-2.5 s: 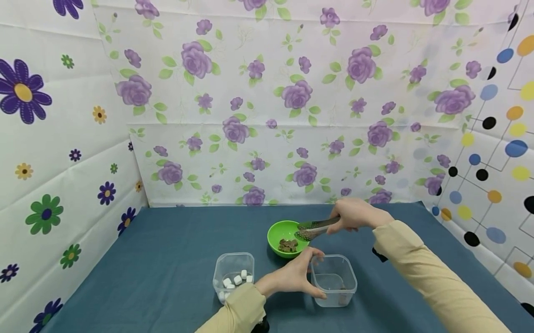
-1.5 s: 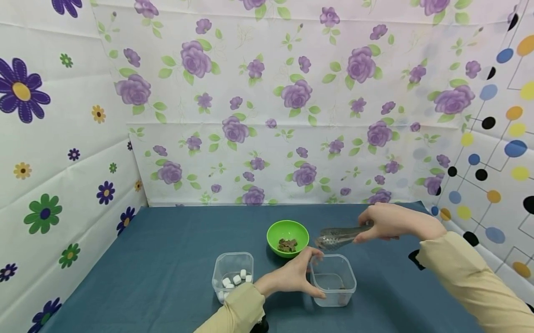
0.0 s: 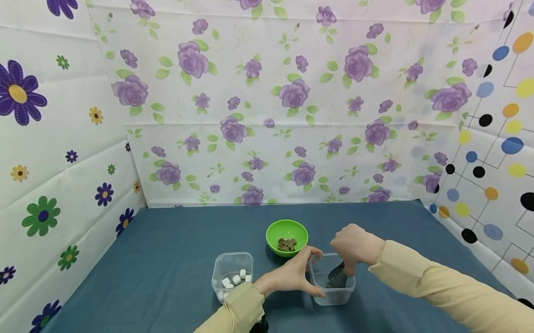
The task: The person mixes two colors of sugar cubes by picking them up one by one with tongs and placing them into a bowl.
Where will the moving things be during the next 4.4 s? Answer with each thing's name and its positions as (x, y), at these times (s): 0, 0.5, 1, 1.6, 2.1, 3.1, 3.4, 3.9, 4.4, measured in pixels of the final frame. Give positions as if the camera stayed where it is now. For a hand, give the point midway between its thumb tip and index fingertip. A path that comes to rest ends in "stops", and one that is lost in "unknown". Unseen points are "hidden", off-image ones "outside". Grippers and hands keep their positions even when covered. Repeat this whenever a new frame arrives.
metal tongs: (340, 272) (341, 273) (338, 270) (344, 260) (340, 229) (311, 230) (314, 227) (327, 229) (341, 245)
brown sugar cube: hidden hidden hidden (332, 275) (324, 240) (293, 241) hidden hidden hidden
right hand: (344, 262) (345, 261) (349, 259) (357, 259) (348, 231) (316, 233) (320, 230) (334, 228) (349, 243)

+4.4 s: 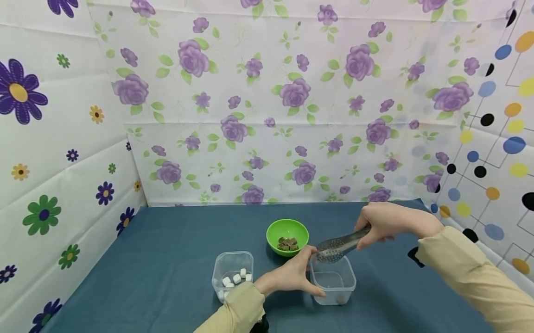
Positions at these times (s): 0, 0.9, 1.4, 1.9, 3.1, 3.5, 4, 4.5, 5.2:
metal tongs: (342, 244) (344, 268) (343, 273) (339, 272) (344, 266) (351, 258) (344, 233) (324, 226) (319, 226)
brown sugar cube: (340, 299) (340, 299) hidden hidden (331, 279) (333, 270) (324, 241) (307, 233) hidden
right hand: (350, 243) (357, 265) (355, 268) (351, 269) (357, 264) (364, 259) (351, 236) (335, 231) (325, 230)

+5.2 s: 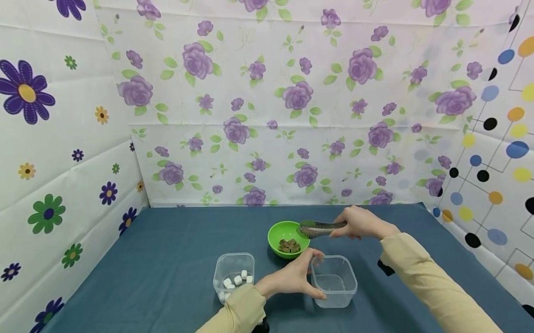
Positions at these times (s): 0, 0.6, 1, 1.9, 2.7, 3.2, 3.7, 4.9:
metal tongs: (320, 228) (322, 223) (322, 223) (304, 228) (273, 248) (261, 259) (253, 259) (240, 268)
left hand: (320, 270) (321, 268) (317, 267) (256, 249) (223, 258) (227, 265) stops
right hand: (326, 232) (327, 232) (328, 235) (315, 237) (283, 253) (272, 261) (263, 261) (250, 262)

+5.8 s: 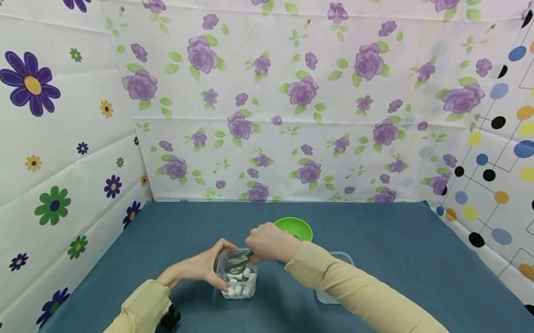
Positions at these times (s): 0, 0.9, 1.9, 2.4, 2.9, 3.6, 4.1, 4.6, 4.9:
metal tongs: (242, 261) (241, 267) (246, 259) (253, 253) (279, 231) (307, 229) (306, 230) (286, 230) (271, 242)
white sugar cube: hidden hidden (227, 271) (231, 262) (255, 234) (288, 233) (289, 241) (289, 241) hidden
right hand: (254, 256) (252, 259) (260, 257) (269, 253) (289, 236) (314, 234) (313, 234) (295, 231) (280, 241)

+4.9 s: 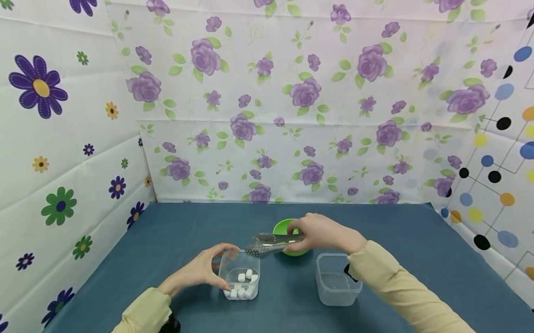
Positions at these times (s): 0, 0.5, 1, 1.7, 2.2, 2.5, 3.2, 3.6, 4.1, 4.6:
metal tongs: (274, 243) (259, 256) (251, 261) (247, 265) (245, 269) (246, 268) (253, 261) (265, 244) (297, 231) (305, 233)
white sugar cube: (241, 277) (241, 277) hidden hidden hidden hidden (238, 271) (246, 253) (280, 237) (287, 247)
right hand: (283, 242) (270, 252) (263, 261) (261, 263) (257, 262) (259, 261) (262, 259) (279, 250) (302, 234) (310, 236)

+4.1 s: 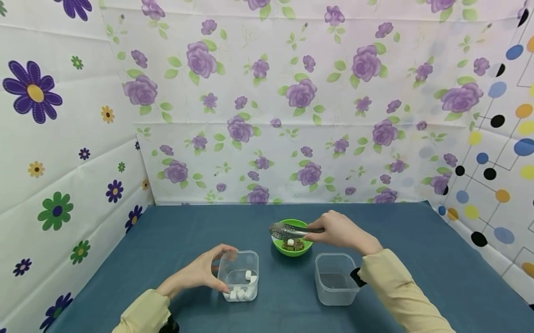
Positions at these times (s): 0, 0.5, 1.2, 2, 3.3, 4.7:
metal tongs: (295, 231) (303, 234) (278, 240) (254, 258) (246, 268) (273, 239)
white sugar cube: (278, 238) (285, 248) stops
white sugar cube: (248, 275) (248, 275) (248, 275) (248, 275) hidden (258, 247)
right hand: (300, 235) (308, 236) (291, 245) (268, 257) (254, 256) (289, 241)

